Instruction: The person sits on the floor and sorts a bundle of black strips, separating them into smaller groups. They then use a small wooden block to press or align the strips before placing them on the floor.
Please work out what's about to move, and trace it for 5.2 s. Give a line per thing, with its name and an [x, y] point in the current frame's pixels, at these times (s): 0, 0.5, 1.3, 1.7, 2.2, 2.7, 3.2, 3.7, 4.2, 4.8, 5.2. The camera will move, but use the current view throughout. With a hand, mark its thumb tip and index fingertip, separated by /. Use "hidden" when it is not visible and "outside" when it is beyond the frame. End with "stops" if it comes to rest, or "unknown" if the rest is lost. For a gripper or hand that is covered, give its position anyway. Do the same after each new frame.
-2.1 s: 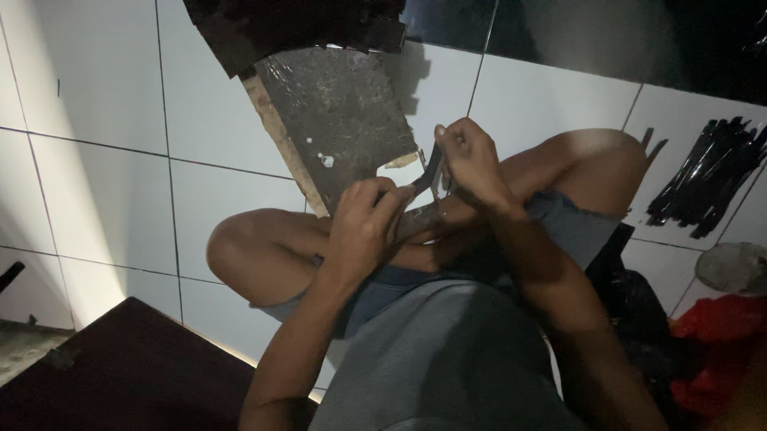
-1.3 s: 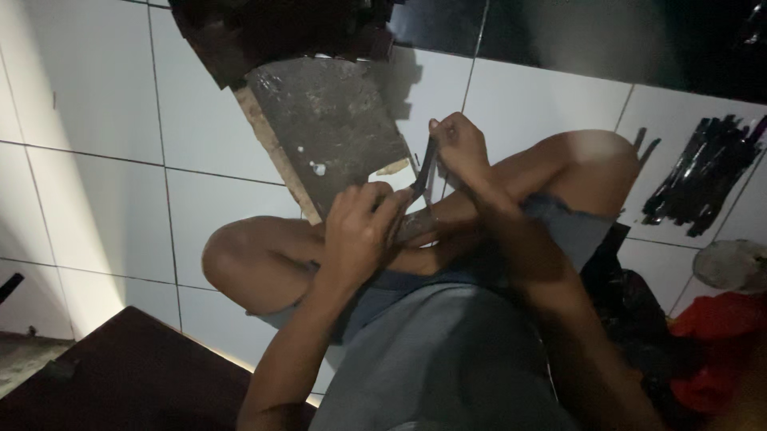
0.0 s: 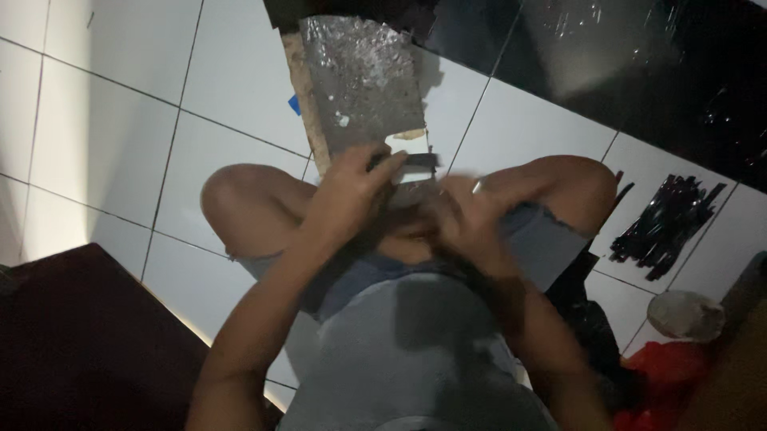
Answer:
black strip: [389, 162] [354, 169] [353, 173] [406, 162] [420, 162] [424, 162] [426, 165] [429, 166] [433, 163] [437, 159] [472, 136]
left hand: [385, 182]/[402, 155] [390, 178]/[392, 156] [387, 178]/[396, 165] [396, 182]/[405, 163] [395, 182]/[410, 166] [400, 177]/[417, 166] [410, 178]/[418, 163] [410, 177]/[420, 164] [412, 179]/[423, 165] [420, 185]/[433, 164] [420, 189]/[442, 163]
right hand: [428, 192]/[431, 181] [417, 173]/[417, 157] [433, 176]/[416, 161] [445, 156]/[440, 153] [440, 144]/[440, 156] [443, 141]/[444, 154] [445, 131]/[445, 144] [444, 126]/[447, 139] [445, 123]/[448, 134] [444, 114]/[451, 128] [519, 101]/[516, 112]

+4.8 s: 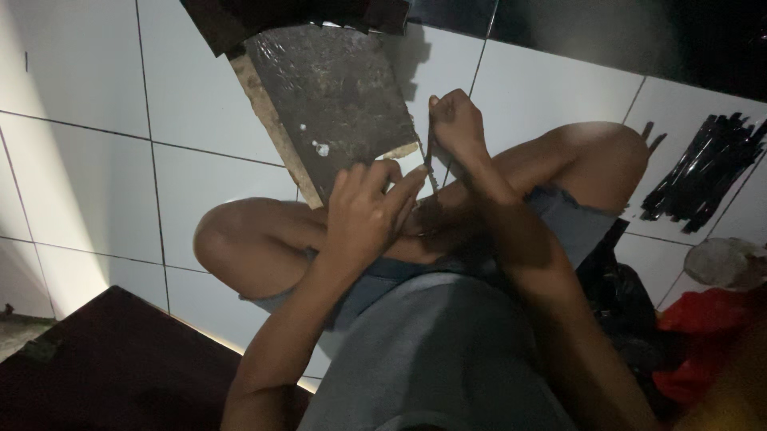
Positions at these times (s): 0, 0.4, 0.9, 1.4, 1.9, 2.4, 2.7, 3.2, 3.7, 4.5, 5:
black strip: [429, 153] [462, 124] [505, 193] [539, 104] [455, 12] stops
black strip: hidden hidden hidden hidden hidden hidden hidden hidden [293, 9] [363, 139] [369, 138]
black strip: hidden hidden hidden hidden hidden hidden hidden hidden hidden [284, 158] [279, 142]
left hand: [413, 192]/[422, 170] [413, 197]/[431, 169] [483, 213]/[487, 194] [424, 184]/[411, 149] [326, 18]/outside [333, 14]/outside [334, 18]/outside [316, 3]/outside [326, 16]/outside [357, 153]/[362, 129] [350, 150]/[362, 127]
right hand: [432, 97]/[442, 109] [512, 69]/[510, 81] [561, 161]/[549, 168] [587, 108]/[578, 102] [481, 127]/[486, 111] [497, 140]/[492, 132] [490, 146]/[488, 136] [488, 159]/[488, 146] [475, 169]/[474, 155] [396, 143]/[395, 115] [404, 133]/[398, 115]

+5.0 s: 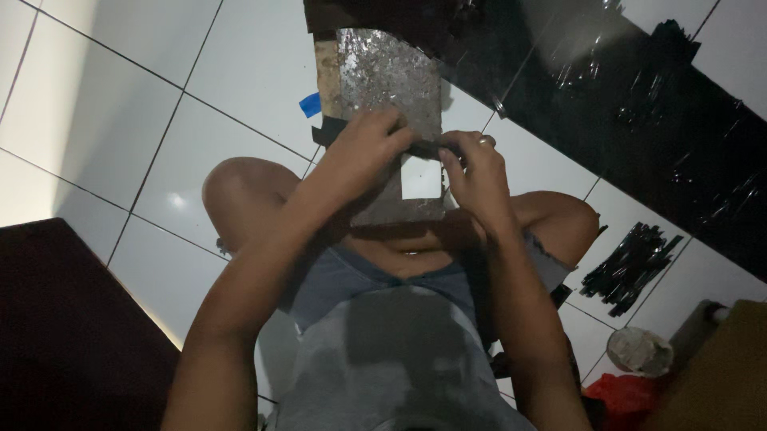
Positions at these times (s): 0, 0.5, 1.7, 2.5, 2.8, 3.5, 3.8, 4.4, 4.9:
black strip: [413, 147] [384, 179] [398, 179] [441, 180] [445, 180] [448, 184] [450, 183] [448, 182] [466, 169]
black strip: [333, 127] [386, 141] stops
left hand: [396, 152]/[413, 135] [399, 185]/[419, 166] [431, 187]/[433, 175] [425, 191]/[436, 179] [427, 190]/[438, 180] [430, 190]/[440, 180] [431, 191]/[441, 182] [440, 194]/[447, 183] [443, 194]/[464, 181]
right hand: [442, 153]/[442, 137] [441, 180]/[436, 163] [454, 164]/[450, 168] [461, 162]/[457, 170] [462, 159]/[459, 170] [469, 153]/[466, 163] [471, 150]/[467, 161] [465, 147]/[466, 159] [495, 146]/[491, 156]

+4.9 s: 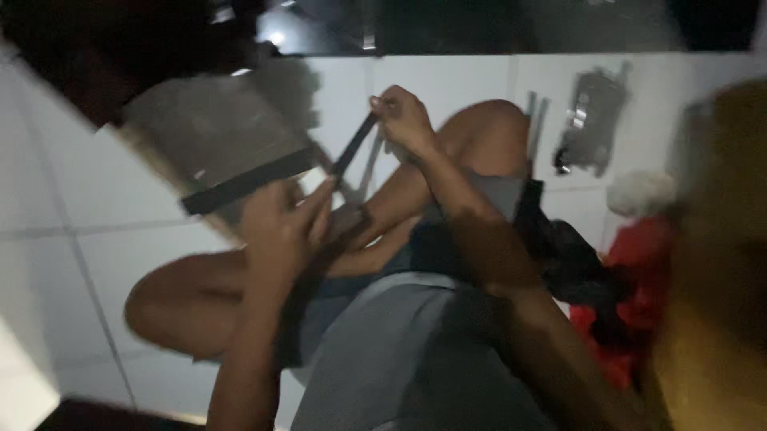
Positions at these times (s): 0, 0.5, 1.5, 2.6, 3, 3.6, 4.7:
black strip: [350, 151] [345, 176] [316, 212] [281, 220] [280, 220] [289, 214] [329, 178]
left hand: [326, 201]/[333, 181] [324, 211]/[316, 199] [318, 232]/[307, 203] [309, 213]/[303, 191] [310, 211]/[308, 194] [308, 212]/[310, 197] [322, 197]/[320, 180]
right hand: [376, 101]/[380, 112] [551, 125]/[544, 128] [350, 170]/[342, 139] [324, 195]/[317, 185] [329, 193]/[318, 189] [347, 177]/[326, 167] [339, 153]/[343, 162]

